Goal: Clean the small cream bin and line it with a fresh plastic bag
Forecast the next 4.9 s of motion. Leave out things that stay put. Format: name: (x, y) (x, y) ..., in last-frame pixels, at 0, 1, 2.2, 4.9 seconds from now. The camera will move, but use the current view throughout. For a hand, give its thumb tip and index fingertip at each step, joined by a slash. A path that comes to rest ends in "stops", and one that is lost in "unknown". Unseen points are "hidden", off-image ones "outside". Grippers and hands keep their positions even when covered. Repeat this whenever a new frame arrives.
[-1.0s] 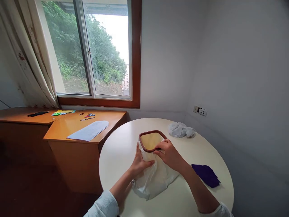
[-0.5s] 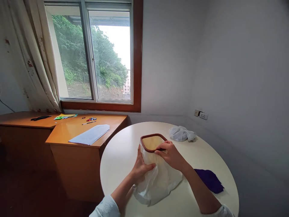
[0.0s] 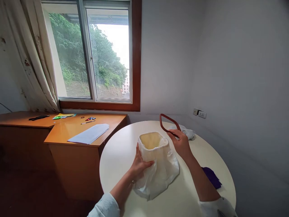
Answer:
brown bin rim ring: (170, 125) (185, 153) stops
white plastic bin liner: (156, 167) (152, 162) (152, 136) (142, 115)
left hand: (153, 161)/(141, 140) (146, 153)/(137, 137) (131, 124)/(131, 120) unknown
right hand: (168, 133)/(166, 132) (177, 150)/(175, 148) (174, 129)/(171, 126) (176, 116)/(175, 115)

